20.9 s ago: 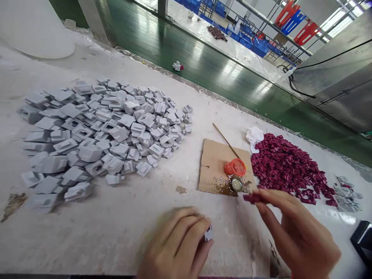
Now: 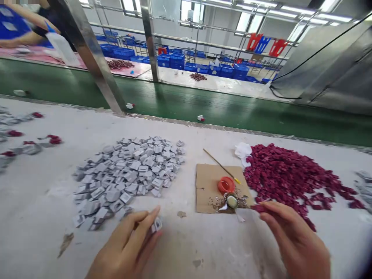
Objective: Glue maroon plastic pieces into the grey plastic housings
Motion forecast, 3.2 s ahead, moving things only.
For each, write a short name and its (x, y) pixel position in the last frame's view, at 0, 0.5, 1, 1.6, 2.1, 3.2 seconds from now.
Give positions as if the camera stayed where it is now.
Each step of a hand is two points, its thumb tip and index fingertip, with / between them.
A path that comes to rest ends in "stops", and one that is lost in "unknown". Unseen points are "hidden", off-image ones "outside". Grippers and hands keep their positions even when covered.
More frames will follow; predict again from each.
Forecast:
grey plastic housing: (156, 225) hidden hidden (201, 258) stops
maroon plastic piece: (257, 208) (232, 202) (240, 215) (212, 253) (208, 255) (207, 258)
right hand: (266, 217)/(263, 207) (241, 206)/(232, 200) (247, 220)/(241, 209) (218, 256)/(215, 251) (215, 262)/(210, 255) outside/(207, 267)

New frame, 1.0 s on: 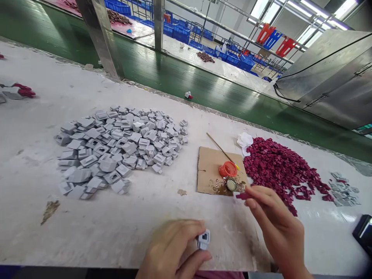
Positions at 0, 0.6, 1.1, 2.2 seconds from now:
maroon plastic piece: (242, 196) (212, 228) (208, 230) (206, 232)
right hand: (248, 202)/(245, 191) (217, 231)/(216, 227) (213, 236)/(211, 230) (224, 256)/(209, 240)

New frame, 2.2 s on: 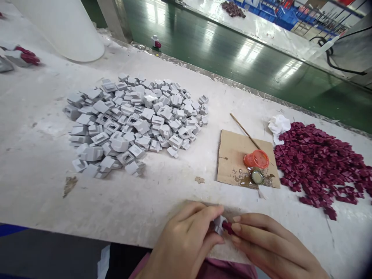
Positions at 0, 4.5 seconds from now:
grey plastic housing: (219, 224) (203, 40)
maroon plastic piece: (228, 227) (208, 46)
left hand: (218, 231)/(225, 210) (216, 227)/(222, 225)
right hand: (247, 255)/(233, 240) (277, 206)/(275, 198)

